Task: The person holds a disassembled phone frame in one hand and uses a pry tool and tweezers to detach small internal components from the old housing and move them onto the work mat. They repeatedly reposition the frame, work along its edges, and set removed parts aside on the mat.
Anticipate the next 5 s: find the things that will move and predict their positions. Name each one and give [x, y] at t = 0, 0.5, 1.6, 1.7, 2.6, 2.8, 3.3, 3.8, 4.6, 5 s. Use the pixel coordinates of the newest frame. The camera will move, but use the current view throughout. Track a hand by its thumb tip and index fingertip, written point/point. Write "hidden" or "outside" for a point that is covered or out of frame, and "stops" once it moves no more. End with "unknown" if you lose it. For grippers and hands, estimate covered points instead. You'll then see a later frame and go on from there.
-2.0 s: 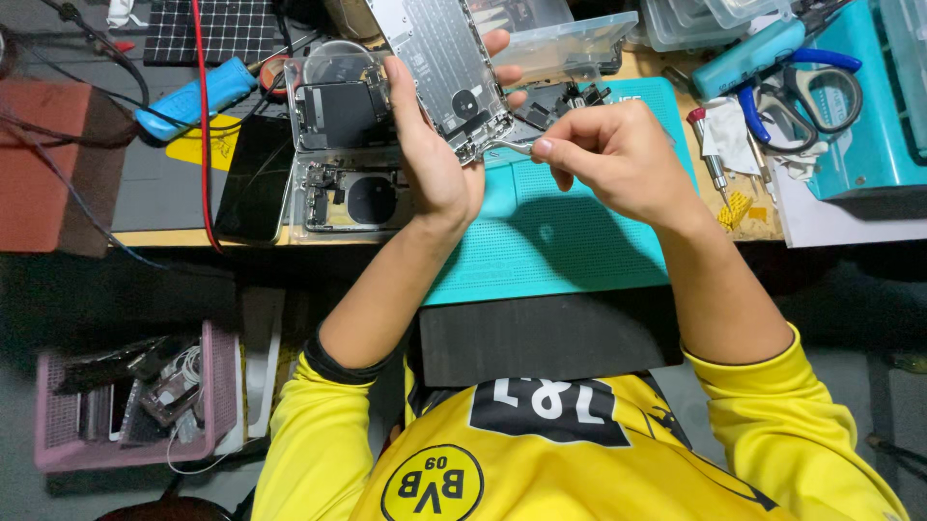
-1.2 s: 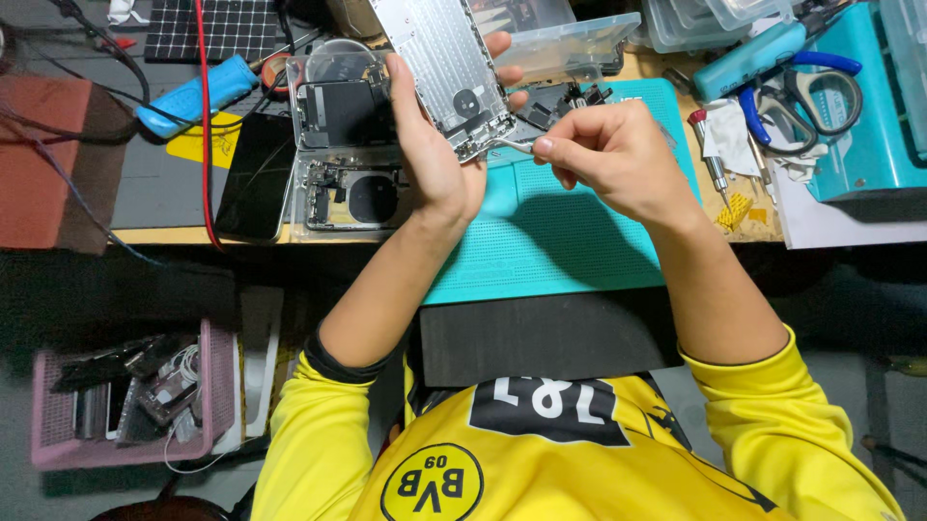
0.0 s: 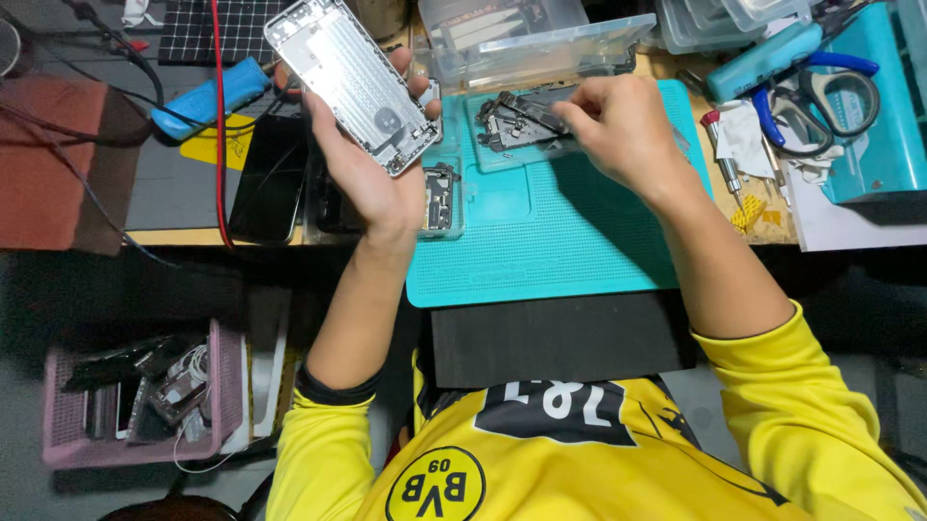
silver phone housing: [352, 84] [455, 62] [553, 121] [555, 146] [518, 100] [528, 124] [538, 143] [538, 141] [539, 173] [541, 181]
curved metal tweezers: [545, 107] [588, 105] [667, 25] [636, 45] [615, 62] [614, 69] [574, 108] [574, 113] [564, 129] [562, 123]
left hand: [305, 103]/[357, 45] [386, 46]/[483, 12] [507, 84]/[585, 102] [521, 97]/[595, 121] [517, 154]/[498, 36] [522, 178]/[517, 64] [532, 199]/[531, 84] [530, 194]/[535, 81] [509, 180]/[550, 100] [511, 183]/[552, 116]
right hand: [544, 99]/[558, 97] [606, 115]/[603, 112] [656, 61]/[636, 77] [632, 65]/[617, 92] [617, 85]/[606, 103] [620, 91]/[618, 82] [587, 116]/[595, 101] [595, 118]/[602, 113] [578, 138]/[586, 115] [575, 134]/[586, 111]

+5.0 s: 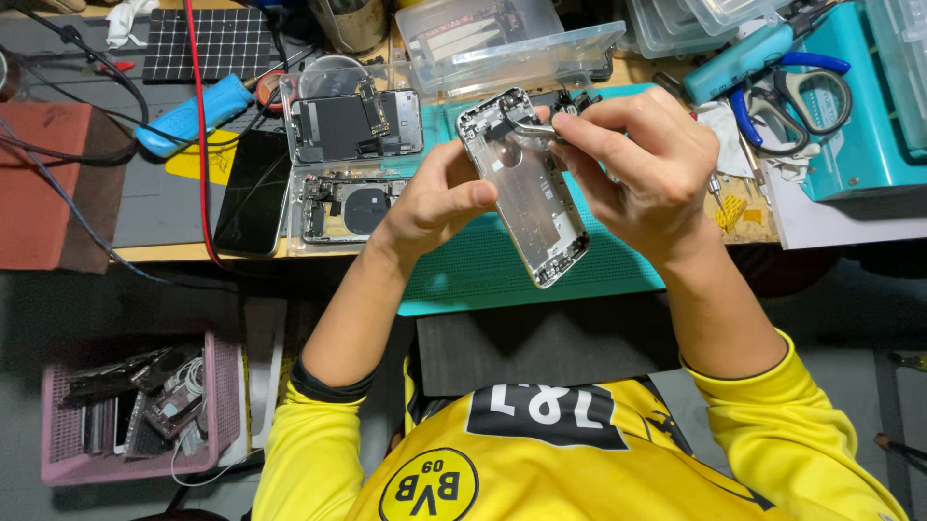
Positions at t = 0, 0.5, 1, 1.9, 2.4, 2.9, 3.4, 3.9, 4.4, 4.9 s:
silver phone housing: [523, 187] [528, 184] [531, 169] stops
black flex cable: [501, 129] [509, 125] [510, 117] [508, 123] [513, 116] stops
left hand: [491, 190]/[533, 122] [501, 199]/[538, 113] [518, 195]/[533, 101] [522, 201]/[536, 108] [527, 203]/[538, 110] stops

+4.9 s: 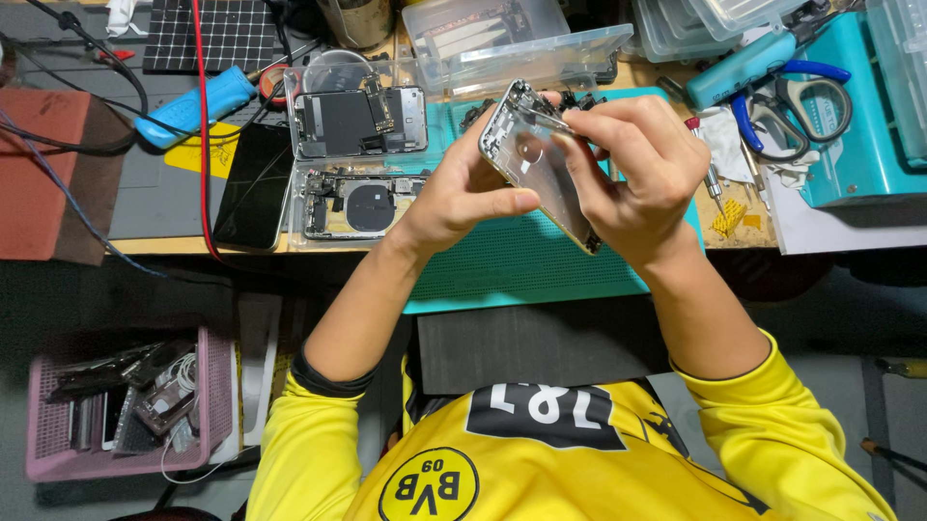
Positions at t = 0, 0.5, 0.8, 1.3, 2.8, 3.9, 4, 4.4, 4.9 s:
silver phone housing: [537, 168] [531, 183] [529, 186] [529, 193] [501, 194] [460, 113] [443, 107] [398, 113] [412, 112]
curved metal tweezers: [552, 123] [553, 137] [550, 137] [550, 133] [580, 122] [604, 104] [596, 112] [538, 131] [600, 115]
black flex cable: [524, 113] [517, 139] [514, 140] [516, 138] [545, 116] [581, 88] [578, 94] [507, 122] [564, 112]
left hand: [534, 204]/[545, 104] [513, 220]/[543, 116] [505, 222]/[542, 121] [497, 215]/[540, 141] [466, 177]/[537, 164] [419, 71]/[490, 86] [394, 66]/[470, 70] [339, 77]/[414, 64] [356, 77]/[432, 60]
right hand: [565, 132]/[575, 118] [570, 141]/[579, 127] [572, 140]/[580, 129] [570, 130]/[574, 122] [585, 124]/[598, 122] [610, 114]/[616, 108] [604, 119]/[610, 113] [541, 130]/[549, 118] [600, 127]/[613, 115]

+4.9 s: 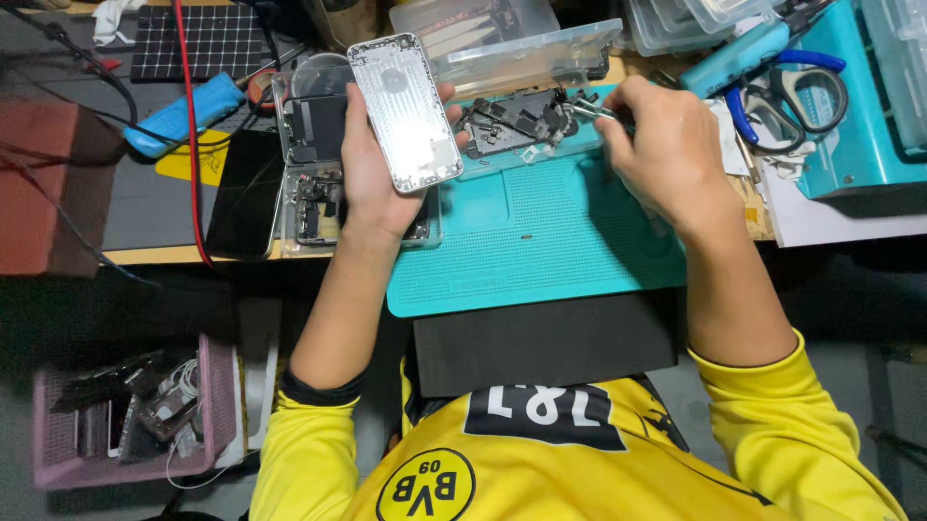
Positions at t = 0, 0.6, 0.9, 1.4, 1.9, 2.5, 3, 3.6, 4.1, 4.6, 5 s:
silver phone housing: [404, 113] [370, 117] [374, 118] [374, 122] [388, 121] [441, 123] [442, 127] [444, 127] stops
curved metal tweezers: [594, 110] [511, 220] [511, 223] [506, 116] [498, 132] [546, 80] [520, 89] [511, 90] [511, 128] [477, 184] [478, 182]
black flex cable: [558, 109] [516, 158] [496, 182] [496, 182] [486, 161] hidden hidden hidden hidden hidden hidden
tiny metal piece: [526, 237] [526, 237] [526, 237] [471, 119] hidden hidden hidden hidden hidden hidden hidden
left hand: [346, 79]/[422, 60] [311, 89]/[383, 63] [314, 90]/[385, 62] [313, 95]/[386, 68] [330, 91]/[399, 63] [396, 100]/[470, 90] [391, 95]/[472, 87] [389, 94]/[472, 89] [389, 99]/[461, 81] [393, 94]/[469, 83] [398, 92]/[474, 82]
right hand: [594, 123]/[607, 110] [526, 246]/[524, 232] [526, 240]/[527, 226] [501, 134]/[505, 118] [472, 157]/[488, 152] [519, 86]/[531, 96] [532, 94]/[520, 101] [528, 97]/[517, 108] [515, 133]/[516, 119] [499, 192]/[496, 172] [499, 186]/[496, 172]

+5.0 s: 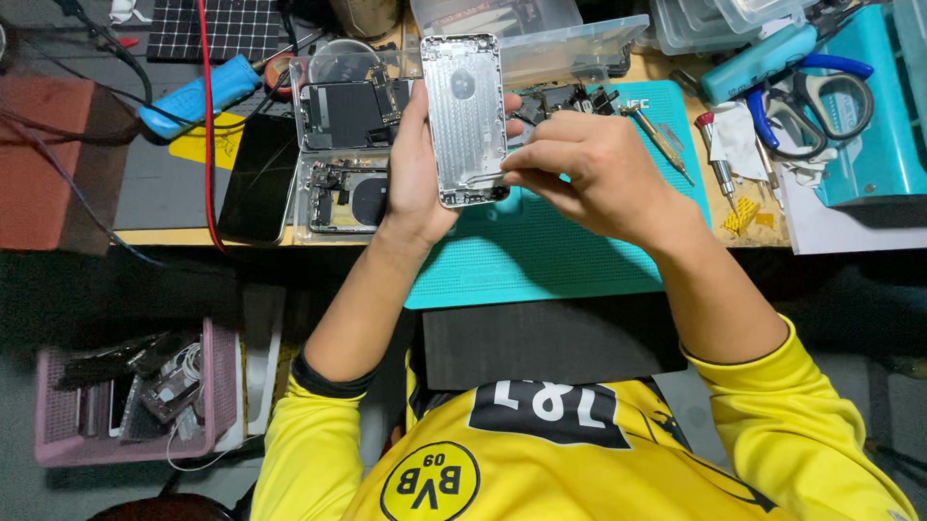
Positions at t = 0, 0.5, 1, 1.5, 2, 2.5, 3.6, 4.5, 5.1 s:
silver phone housing: [465, 120] [452, 126] [447, 125] [517, 174] [574, 107] [589, 99] [528, 106] [553, 120] [557, 123]
curved metal tweezers: [492, 177] [570, 88] [555, 111] [600, 96] [658, 120] [625, 118] hidden hidden hidden
slim brown-handled pry tool: hidden hidden hidden hidden [609, 157] hidden [634, 116] [551, 124] [555, 124]
left hand: [414, 82]/[491, 75] [392, 88]/[483, 85] [381, 86]/[481, 85] [502, 116]/[565, 157] [555, 120]/[580, 83] [573, 119]/[587, 76] [521, 127]/[521, 90] [522, 120]/[537, 82] [524, 120]/[542, 87]
right hand: [512, 181]/[511, 167] [587, 91]/[589, 84] [563, 112]/[565, 98] [571, 114]/[572, 125] [661, 119]/[665, 122] [610, 144]/[634, 140] [643, 133]/[657, 115] [563, 138]/[573, 121] [565, 139]/[576, 122]

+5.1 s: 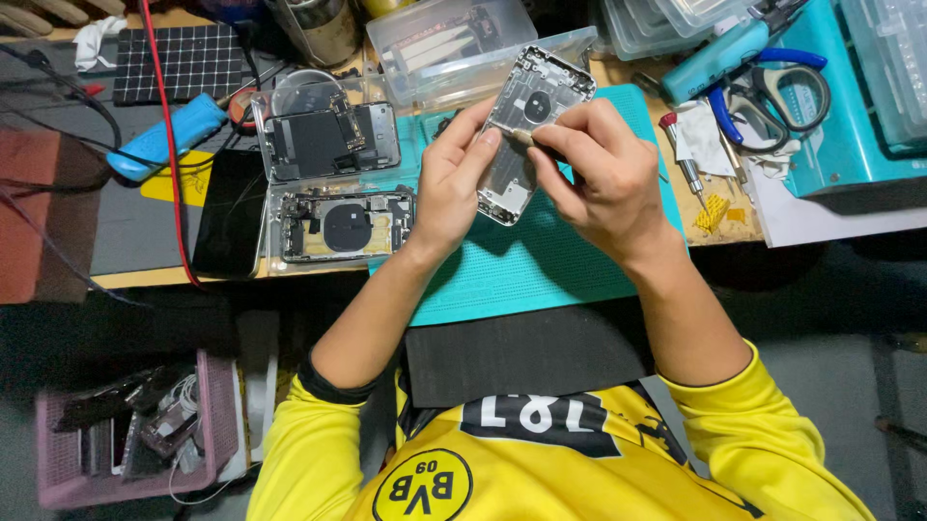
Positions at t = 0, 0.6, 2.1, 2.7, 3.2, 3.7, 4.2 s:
left hand: [493, 133]/[509, 98] [495, 130]/[510, 96] [499, 130]/[509, 96] [499, 130]/[510, 98] [499, 133]/[506, 100] [485, 124]/[489, 87] [483, 127]/[484, 88]
right hand: [533, 150]/[541, 133] [535, 149]/[542, 134] [533, 150]/[540, 130] [533, 153]/[540, 134] [534, 149]/[542, 132] [520, 140]/[525, 127] [518, 139]/[522, 123]

